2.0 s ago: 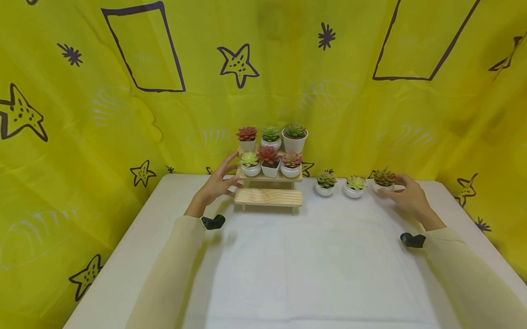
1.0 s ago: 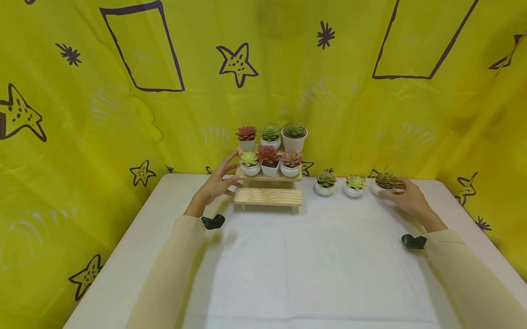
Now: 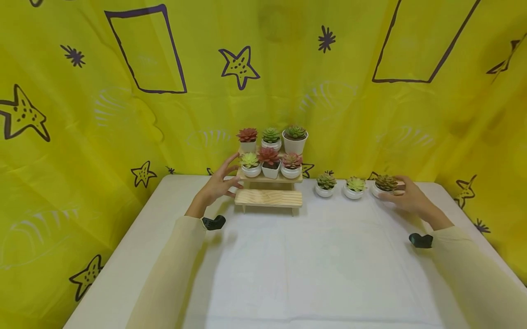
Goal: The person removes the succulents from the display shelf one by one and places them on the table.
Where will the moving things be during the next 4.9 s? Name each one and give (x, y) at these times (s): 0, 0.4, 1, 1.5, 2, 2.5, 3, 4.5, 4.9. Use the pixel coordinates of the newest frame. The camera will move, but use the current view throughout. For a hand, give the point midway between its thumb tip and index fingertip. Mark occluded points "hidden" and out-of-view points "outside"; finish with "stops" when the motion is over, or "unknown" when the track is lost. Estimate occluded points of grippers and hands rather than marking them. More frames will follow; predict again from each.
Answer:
right hand: (392, 186) (394, 183) (393, 174) (379, 167) (358, 162) (338, 160) (320, 162) (297, 168) (297, 167)

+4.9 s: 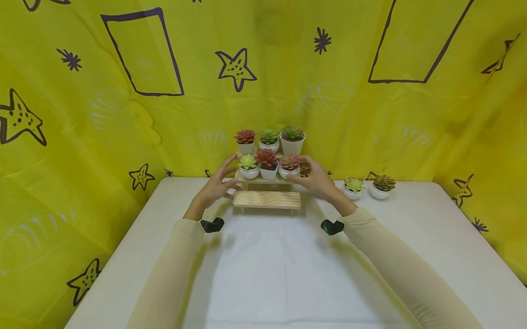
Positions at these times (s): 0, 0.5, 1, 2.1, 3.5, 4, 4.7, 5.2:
pink succulent in round white pot: (289, 167) (290, 167) (293, 168) (313, 178) (323, 205) (326, 207) stops
right hand: (295, 168) (296, 168) (299, 169) (319, 181) (329, 207) stops

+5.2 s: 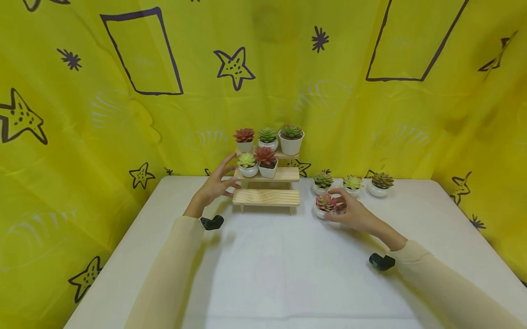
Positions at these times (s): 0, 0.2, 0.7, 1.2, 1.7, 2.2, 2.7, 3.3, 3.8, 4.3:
right hand: (331, 205) (332, 203) (333, 200) (328, 189) (316, 177) (300, 171) (287, 167) (276, 167) stops

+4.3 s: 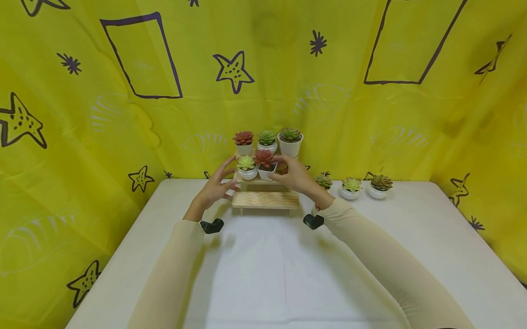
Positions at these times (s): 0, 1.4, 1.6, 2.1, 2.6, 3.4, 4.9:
red succulent in square white pot: (266, 164) (269, 163) (271, 162) (286, 161) (302, 164) (330, 172) (355, 200)
right hand: (275, 168) (278, 166) (281, 165) (295, 165) (310, 169) (338, 175) (364, 202)

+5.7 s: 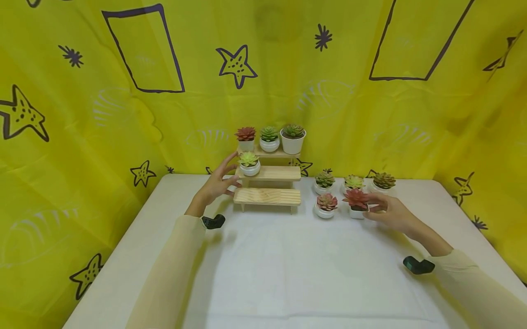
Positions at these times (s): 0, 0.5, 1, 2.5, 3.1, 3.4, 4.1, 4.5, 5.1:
right hand: (366, 206) (366, 205) (367, 206) (377, 197) (374, 184) (367, 180) (333, 169) (311, 166) (283, 168)

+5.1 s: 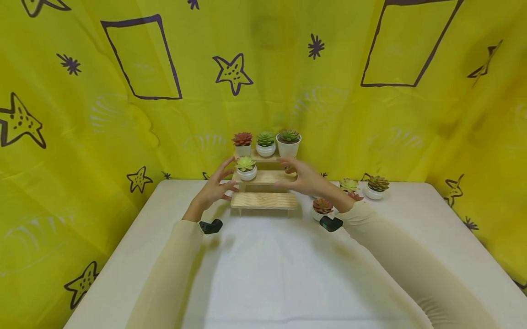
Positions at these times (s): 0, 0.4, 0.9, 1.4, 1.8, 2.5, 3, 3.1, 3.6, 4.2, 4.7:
pale green succulent in round white pot: (246, 168) (246, 168) (246, 168) (246, 167) (246, 167) (246, 167) (247, 167) (247, 166) (250, 166) (263, 172) (279, 174)
right hand: (280, 172) (267, 171) (255, 170) (251, 169) (250, 168) (251, 168) (251, 168) (251, 167) (254, 168) (267, 173) (284, 175)

